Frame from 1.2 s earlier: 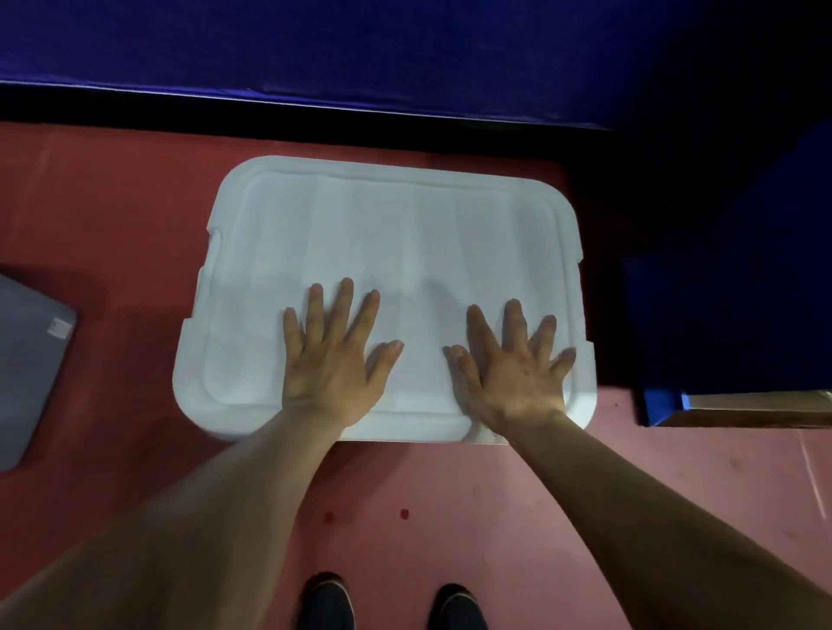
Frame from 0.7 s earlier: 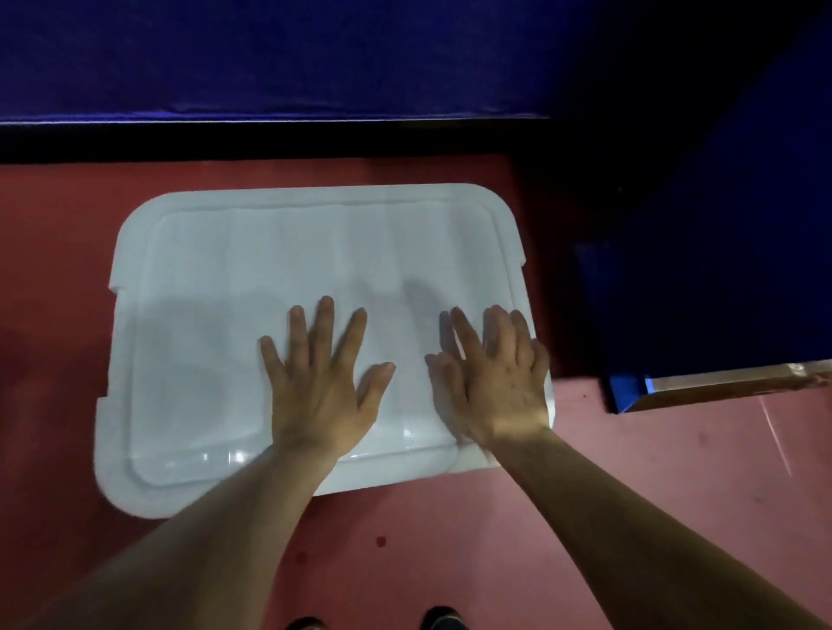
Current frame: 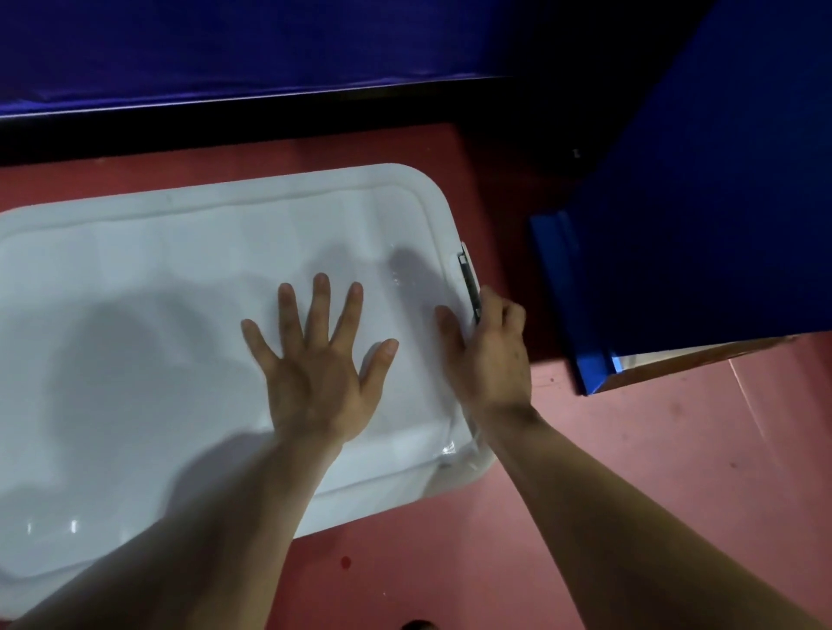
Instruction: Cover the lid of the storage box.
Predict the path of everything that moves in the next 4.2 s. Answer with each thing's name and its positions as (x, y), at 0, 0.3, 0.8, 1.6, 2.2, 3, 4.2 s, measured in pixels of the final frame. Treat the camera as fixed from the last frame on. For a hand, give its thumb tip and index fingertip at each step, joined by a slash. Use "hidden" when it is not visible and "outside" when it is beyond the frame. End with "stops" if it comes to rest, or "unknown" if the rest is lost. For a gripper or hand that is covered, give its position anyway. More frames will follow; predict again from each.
translucent gray box latch: (472, 291) (468, 288) (473, 290) (460, 278) (456, 290) stops
left hand: (385, 340)/(352, 284) (385, 340)/(351, 286) (383, 340)/(349, 286) (379, 333)/(344, 279) (305, 328)/(287, 296) outside outside
right hand: (440, 310)/(478, 289) (441, 310)/(475, 290) (442, 303)/(482, 272) (429, 291)/(462, 269) (344, 317)/(358, 274) outside/(4, 392) (24, 448)/(48, 380)

